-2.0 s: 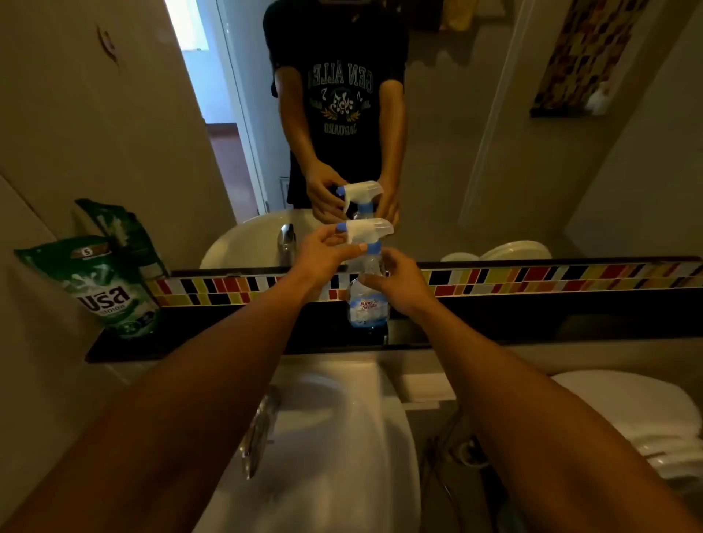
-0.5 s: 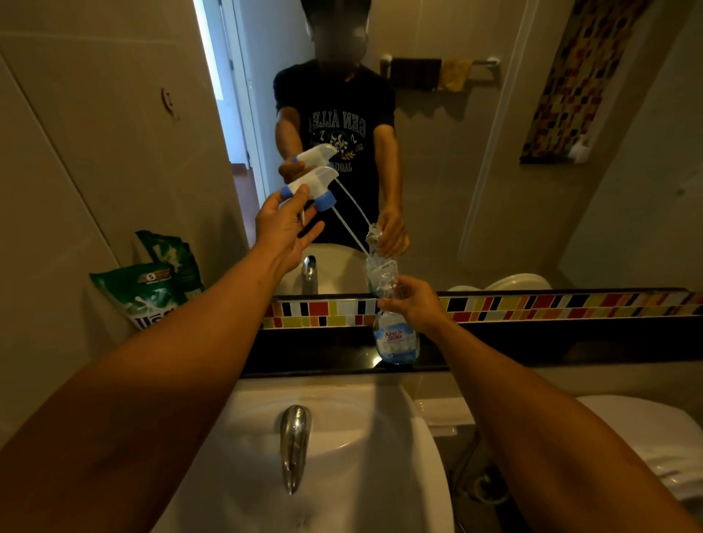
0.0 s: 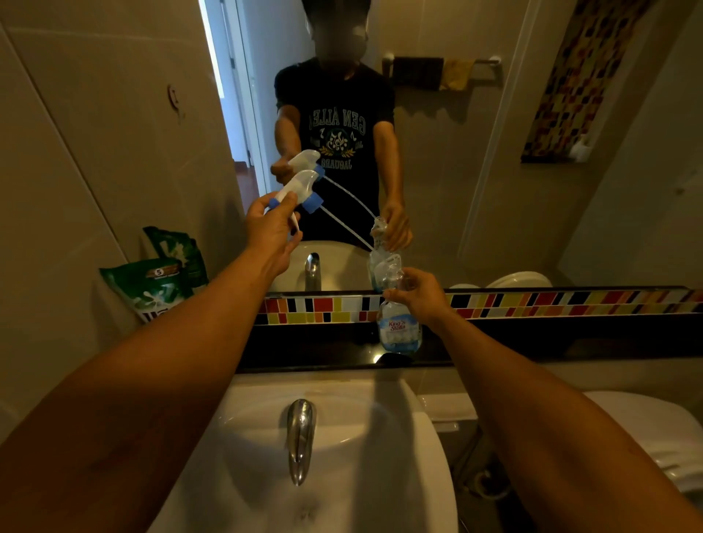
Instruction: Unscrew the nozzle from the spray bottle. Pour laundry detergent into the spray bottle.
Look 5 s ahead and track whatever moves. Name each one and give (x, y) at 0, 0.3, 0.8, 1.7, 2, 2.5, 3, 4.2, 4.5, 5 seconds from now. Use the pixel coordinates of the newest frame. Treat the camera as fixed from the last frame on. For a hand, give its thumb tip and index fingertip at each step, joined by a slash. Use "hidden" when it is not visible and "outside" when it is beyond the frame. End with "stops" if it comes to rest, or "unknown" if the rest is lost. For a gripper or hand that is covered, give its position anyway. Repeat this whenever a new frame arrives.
clear spray bottle with blue label: (399, 319) (402, 309) (387, 310) (359, 318) (358, 318) (364, 309) stops
white and blue spray nozzle: (299, 191) (273, 218) (259, 265) (298, 329) (297, 333) stops
green laundry detergent pouch: (151, 295) (151, 295) (151, 295) (151, 295) (151, 295) (151, 295) (151, 295) (159, 303) (161, 308) (212, 299)
left hand: (293, 195)/(284, 194) (267, 222)/(270, 225) (257, 273)/(258, 272) (289, 340)/(290, 340) (290, 344)/(287, 347) (287, 343)/(283, 336) (233, 337)/(220, 327) (150, 312)/(135, 301) (153, 315)/(137, 300) (200, 287)/(185, 272)
right hand: (388, 295)/(389, 279) (392, 288)/(397, 269) (383, 290)/(385, 274) (354, 296)/(358, 280) (356, 304)/(360, 282) (358, 305)/(374, 277) (319, 327)/(320, 310) (194, 300)/(190, 299) (198, 301)/(191, 302) (249, 296)/(241, 297)

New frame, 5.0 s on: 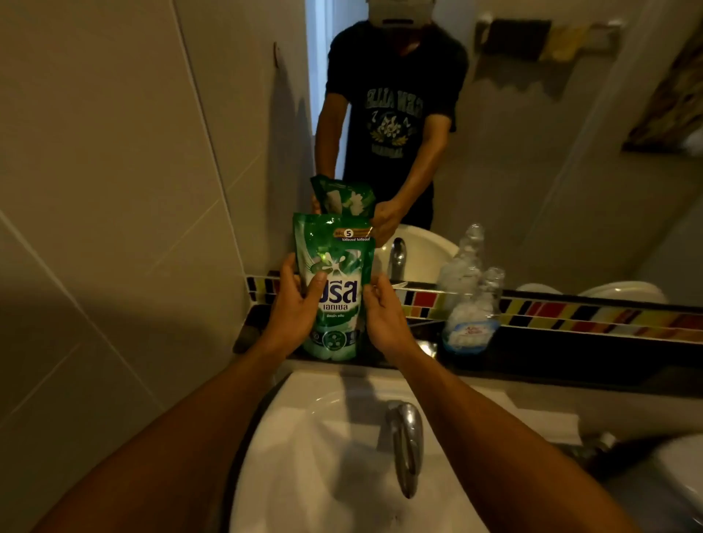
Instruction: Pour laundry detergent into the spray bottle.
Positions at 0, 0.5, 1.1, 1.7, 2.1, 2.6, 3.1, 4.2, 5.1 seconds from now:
green laundry detergent pouch: (334, 287) (434, 307) (467, 326) (466, 316) (461, 310) (457, 304) (454, 300) (450, 297) (445, 292)
left hand: (324, 272)/(303, 253) (427, 275)/(409, 257) (463, 283)/(443, 249) (453, 273)/(455, 238) (449, 265)/(458, 233) (453, 258)/(456, 227) (452, 253)/(457, 225) (444, 252)/(457, 221) (445, 238)/(451, 211)
right hand: (369, 286)/(359, 286) (473, 303)/(462, 306) (495, 325)/(490, 327) (491, 323)/(489, 322) (484, 317)/(480, 317) (478, 312)/(475, 314) (472, 308)/(464, 309) (469, 306)/(463, 308) (467, 300)/(458, 302)

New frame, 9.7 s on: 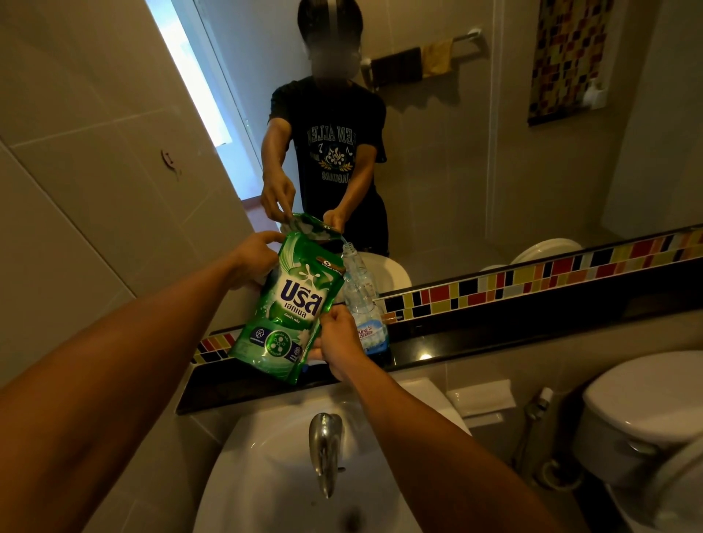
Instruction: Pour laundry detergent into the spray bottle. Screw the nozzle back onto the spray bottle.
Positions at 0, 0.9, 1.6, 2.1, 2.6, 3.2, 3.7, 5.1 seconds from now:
green laundry detergent pouch: (292, 308) (318, 324) (279, 325) (194, 353) (167, 354) (166, 347) (158, 343) (158, 343)
left hand: (271, 270)/(287, 242) (284, 296)/(292, 273) (252, 314)/(254, 307) (167, 351)/(169, 342) (145, 362)/(146, 351) (144, 362)/(143, 352) (246, 361)/(237, 353) (316, 356)/(306, 353)
right hand: (321, 313)/(315, 314) (351, 319)/(347, 322) (330, 311)/(326, 315) (251, 335)/(246, 338) (223, 338)/(216, 334) (217, 336)/(213, 334) (265, 344)/(274, 325) (349, 310)/(354, 292)

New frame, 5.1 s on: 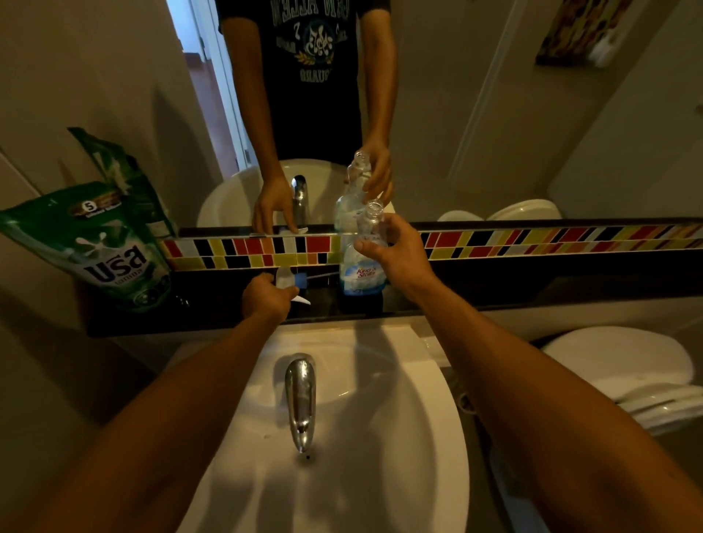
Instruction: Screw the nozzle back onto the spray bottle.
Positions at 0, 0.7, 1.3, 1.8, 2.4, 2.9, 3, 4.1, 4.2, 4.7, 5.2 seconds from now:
clear spray bottle with blue label: (365, 259) (374, 274) (403, 281) (404, 281) (367, 271) (357, 280) (357, 282) (344, 272) (346, 271) (343, 272) (341, 268)
white and blue spray nozzle: (289, 281) (228, 220) (174, 124) (205, 105) (295, 131) (304, 155) (306, 158) (284, 140) (284, 141) (285, 137) (280, 131)
left hand: (296, 289)/(281, 283) (236, 231)/(208, 220) (175, 133)/(131, 108) (205, 125)/(174, 90) (297, 156)/(283, 106) (305, 184)/(294, 136) (305, 184)/(299, 136) (303, 175)/(266, 113) (302, 174)/(263, 114) (299, 167)/(262, 111) (298, 164)/(256, 106)
right hand: (360, 244)/(368, 222) (363, 252)/(368, 226) (389, 252)/(395, 219) (384, 265)/(392, 216) (338, 250)/(346, 201) (326, 250)/(327, 206) (325, 252)/(328, 209) (306, 240)/(317, 192) (305, 241)/(316, 191) (300, 240)/(315, 192) (299, 235)/(314, 186)

